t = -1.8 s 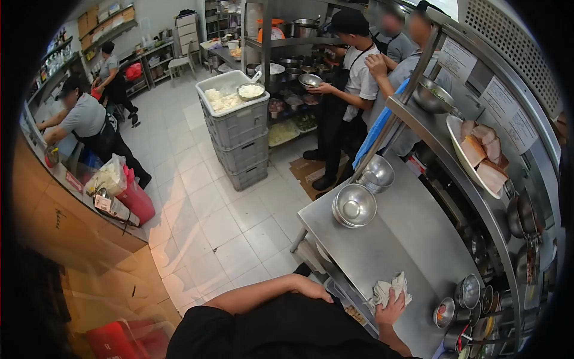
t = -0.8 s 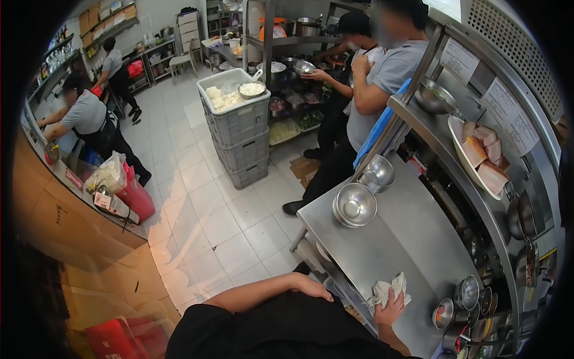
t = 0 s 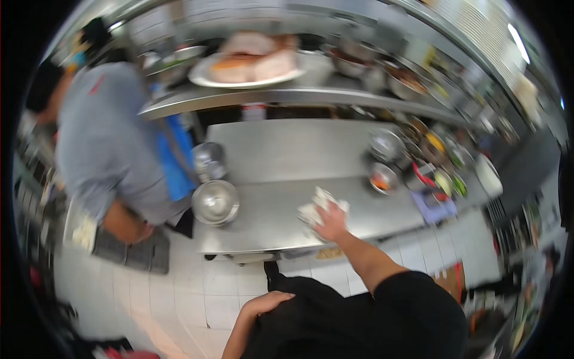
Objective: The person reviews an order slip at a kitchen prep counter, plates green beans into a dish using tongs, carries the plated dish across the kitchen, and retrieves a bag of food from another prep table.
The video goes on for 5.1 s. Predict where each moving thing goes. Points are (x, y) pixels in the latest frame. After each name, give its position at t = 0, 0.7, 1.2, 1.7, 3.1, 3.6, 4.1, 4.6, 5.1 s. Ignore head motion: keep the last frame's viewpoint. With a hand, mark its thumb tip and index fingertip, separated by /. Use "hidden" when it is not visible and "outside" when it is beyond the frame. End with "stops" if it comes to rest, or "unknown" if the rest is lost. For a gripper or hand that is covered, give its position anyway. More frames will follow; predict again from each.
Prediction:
white cloth: (321, 207) (313, 218) stops
small steel bowl with carrot strips: (383, 179) (383, 179) (383, 179) (383, 179) (383, 179) (383, 179) (383, 179) (373, 212) (343, 275)
small steel bowl for green beans: hidden hidden (465, 162) (465, 162) hidden (462, 162) (473, 167) (410, 192) (286, 163)
left hand: (290, 292)/(294, 296) (351, 231)/(350, 233) (399, 211)/(397, 209) (425, 213)/(420, 215) (417, 261)/(414, 263) (415, 268)/(410, 274) (400, 216)/(387, 222) (372, 220)/(368, 223) (348, 290)/(341, 290)
right hand: (316, 223)/(318, 203) (395, 236)/(392, 228) (468, 193)/(468, 191) (464, 171)/(461, 175) (476, 166)/(473, 169) (466, 164)/(462, 165) (477, 177)/(474, 177) (433, 186)/(427, 187) (319, 189)/(318, 191)

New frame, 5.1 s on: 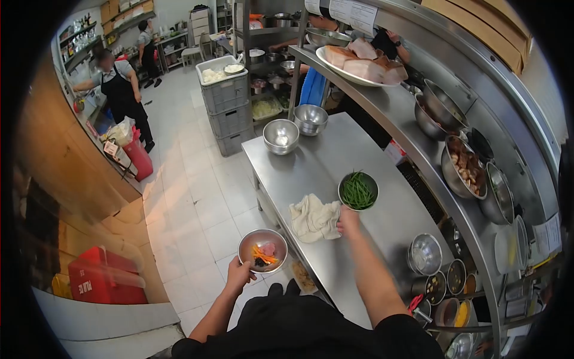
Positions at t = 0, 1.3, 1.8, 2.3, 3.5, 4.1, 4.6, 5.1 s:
white cloth: (315, 218) (375, 271) stops
small steel bowl with carrot strips: (263, 250) (318, 177) (318, 177) (318, 177) (318, 178) (317, 178) (311, 203) (319, 170)
white squarish dish: hidden hidden hidden hidden hidden hidden (308, 250) (316, 183)
left hand: (250, 261)/(250, 258) (307, 184)/(303, 185) unknown

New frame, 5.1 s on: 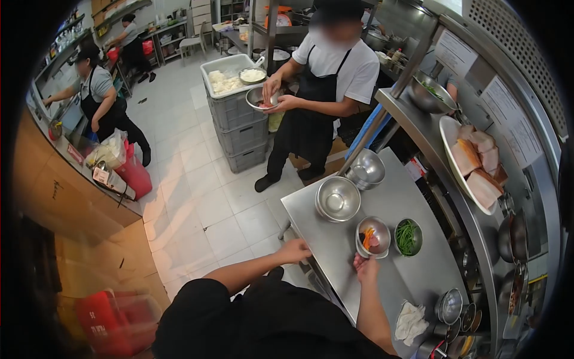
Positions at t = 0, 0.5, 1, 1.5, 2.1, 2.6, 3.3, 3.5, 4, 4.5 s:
small steel bowl with carrot strips: (373, 235) (382, 220) stops
white squarish dish: (370, 252) (375, 235) stops
steel bowl with minced meat and chili: (263, 98) (263, 98) (263, 98) (259, 282) (360, 287) (363, 283) (335, 259) (336, 259) (339, 264) (348, 269)
left hand: (312, 251)/(306, 249) (225, 274)/(222, 278) (228, 260)/(238, 260) (271, 310)/(276, 310) (360, 305)/(360, 298) (372, 296)/(366, 291) (371, 292)/(361, 295) (375, 295)/(364, 296) (372, 294)/(364, 297) (368, 296)/(363, 293)
right hand: (371, 250)/(363, 249) (338, 280)/(340, 273) (363, 318)/(363, 312) (358, 342)/(358, 336) unknown

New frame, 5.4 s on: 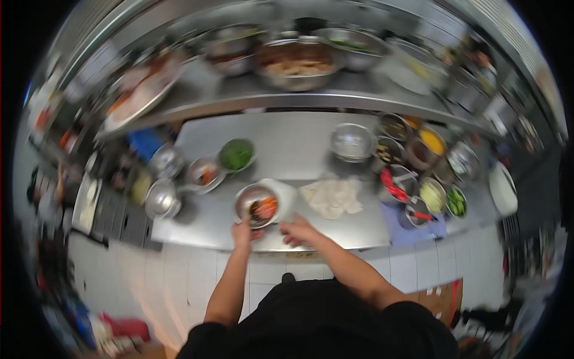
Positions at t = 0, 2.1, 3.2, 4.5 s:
white cloth: (332, 197) (332, 197) (332, 197) (336, 214)
steel bowl with minced meat and chili: (257, 205) (254, 186) (251, 183) (237, 162)
white shallow dish: (282, 197) (266, 196) (268, 173) (235, 179)
left hand: (246, 216)/(249, 218) (253, 192)/(261, 201) (205, 185)/(206, 195) (202, 245)/(202, 235)
right hand: (284, 223)/(286, 223) (482, 196)/(478, 194) (260, 181)/(258, 186) (329, 232)/(337, 217)

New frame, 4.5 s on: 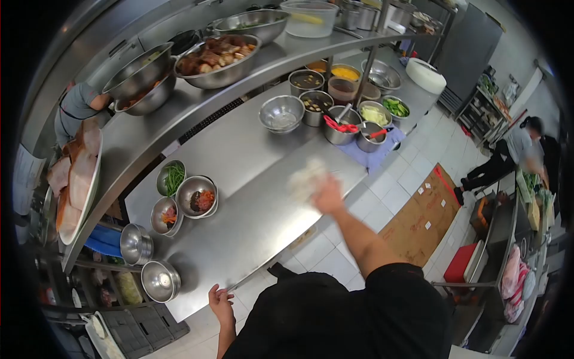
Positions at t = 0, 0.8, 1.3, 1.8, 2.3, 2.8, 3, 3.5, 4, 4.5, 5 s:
white cloth: (309, 180) (213, 246) stops
paper order slip: hidden hidden hidden hidden (57, 222) (259, 241) (345, 136) (334, 99) (264, 233) (276, 233) (330, 213)
left hand: (225, 290)/(218, 282) (223, 264)/(193, 250) unknown
right hand: (317, 196)/(315, 179) (357, 265)/(356, 257) (315, 283)/(313, 275) (314, 282)/(314, 275) (298, 281)/(295, 270) (272, 235)/(266, 221) (350, 136)/(363, 111) (346, 87)/(337, 76) (268, 228)/(254, 222) (287, 230)/(271, 211) (335, 207)/(324, 204)

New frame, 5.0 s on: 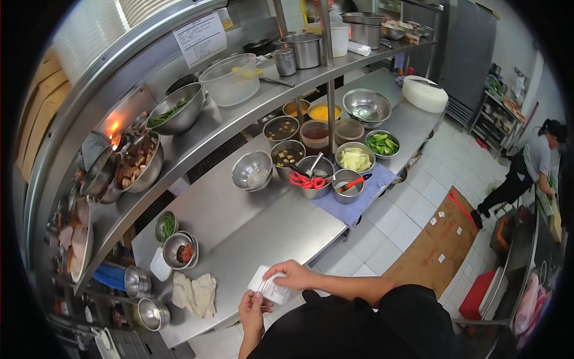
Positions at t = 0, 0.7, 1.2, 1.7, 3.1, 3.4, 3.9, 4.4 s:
small steel bowl with carrot strips: (146, 252) (146, 252) (146, 252) (146, 252) (146, 252) (146, 252) (146, 252) (133, 258)
paper order slip: (270, 285) (367, 176) (405, 21) hidden hidden hidden hidden hidden
left hand: (258, 291)/(259, 287) (325, 352)/(324, 352) (348, 274)/(347, 275) (376, 261)/(369, 264) (372, 313)/(372, 317) (371, 330)/(372, 331) (372, 342)/(379, 341) outside
right hand: (276, 278)/(265, 275) (373, 171)/(367, 158) (409, 16)/(408, 15) (383, 12)/(386, 13) (469, 104)/(467, 73) (339, 272)/(319, 269) (223, 325)/(209, 328) (137, 269)/(130, 260)

